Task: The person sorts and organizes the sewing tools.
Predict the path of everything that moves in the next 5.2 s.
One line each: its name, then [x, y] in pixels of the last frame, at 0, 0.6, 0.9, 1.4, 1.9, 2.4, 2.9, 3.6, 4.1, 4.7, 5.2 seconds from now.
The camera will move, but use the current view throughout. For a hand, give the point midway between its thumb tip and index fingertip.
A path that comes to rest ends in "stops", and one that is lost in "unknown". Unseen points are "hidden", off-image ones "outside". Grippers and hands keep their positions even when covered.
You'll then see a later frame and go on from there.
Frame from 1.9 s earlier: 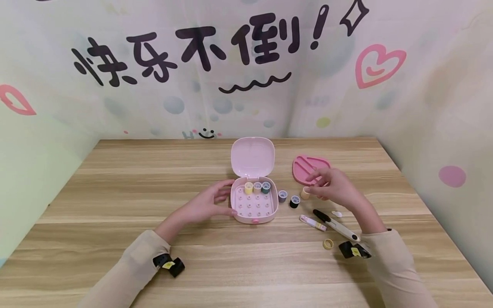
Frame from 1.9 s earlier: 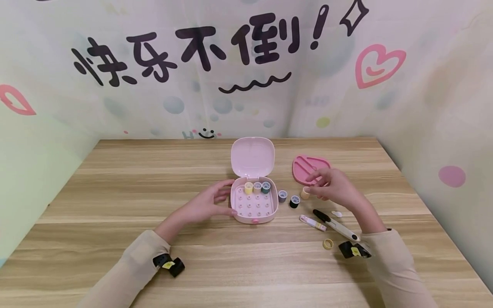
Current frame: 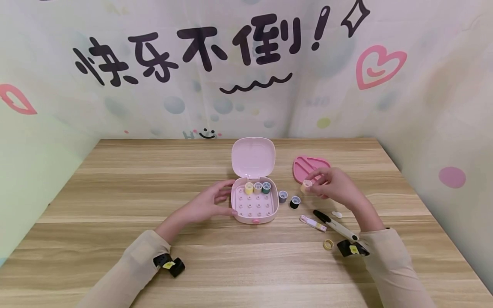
peach thread spool: [306, 186] [301, 182] [297, 182] [290, 180] [276, 179] [259, 181] [249, 180] [243, 185] [240, 185] stops
right hand: [306, 186] [301, 183] [297, 182] [289, 182] [276, 180] [260, 180] [248, 182] [241, 184] stops

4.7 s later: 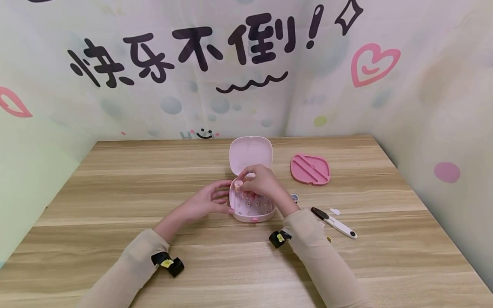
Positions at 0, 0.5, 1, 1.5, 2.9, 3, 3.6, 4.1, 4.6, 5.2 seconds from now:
right hand: [237, 185] [236, 185] [238, 186] [243, 184] [273, 187] [276, 187] [287, 192] [292, 196] stops

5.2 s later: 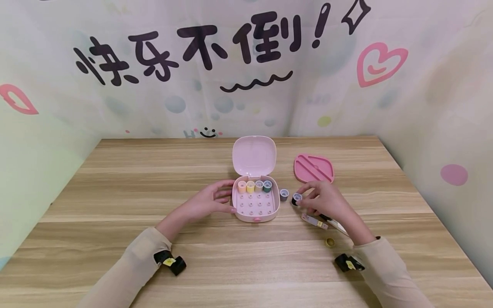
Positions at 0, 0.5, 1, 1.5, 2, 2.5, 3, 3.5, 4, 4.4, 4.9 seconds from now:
black thread spool: [297, 199] [296, 194] [294, 190] [286, 187] [278, 186] [272, 188] [270, 190] stops
right hand: [297, 200] [296, 195] [295, 190] [288, 188] [279, 187] [274, 189] [272, 190] [270, 191] stops

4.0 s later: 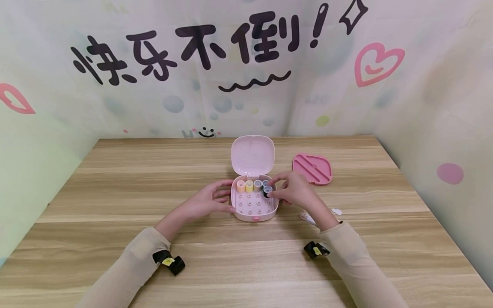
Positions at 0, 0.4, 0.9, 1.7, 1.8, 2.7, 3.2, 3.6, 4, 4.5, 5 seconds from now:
gray thread spool: [282, 195] [282, 195] [282, 195] [282, 195] [282, 195] [282, 193] [284, 188] [284, 186] [283, 184] [275, 183] [270, 184]
right hand: [268, 192] [267, 191] [268, 192] [278, 188] [279, 188] [282, 192] [285, 189] [284, 187] [283, 184] [276, 183] [270, 185]

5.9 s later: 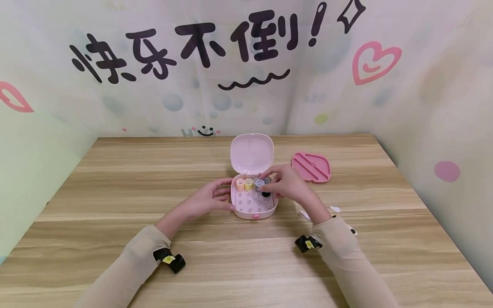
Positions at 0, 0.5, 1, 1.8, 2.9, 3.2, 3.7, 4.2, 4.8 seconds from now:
right hand: [259, 186] [257, 186] [257, 188] [257, 190] [262, 184] [265, 183] [273, 179] [283, 177] [301, 173]

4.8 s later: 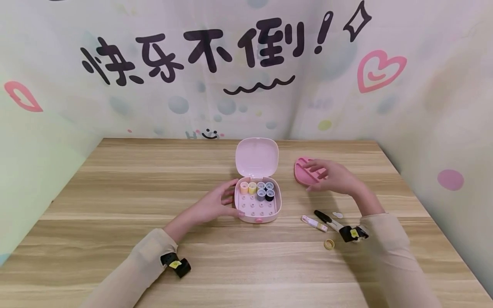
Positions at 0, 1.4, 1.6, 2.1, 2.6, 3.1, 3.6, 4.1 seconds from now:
right hand: [305, 178] [321, 170] [320, 171] [318, 172] [318, 172] [318, 172] [317, 173] [313, 179]

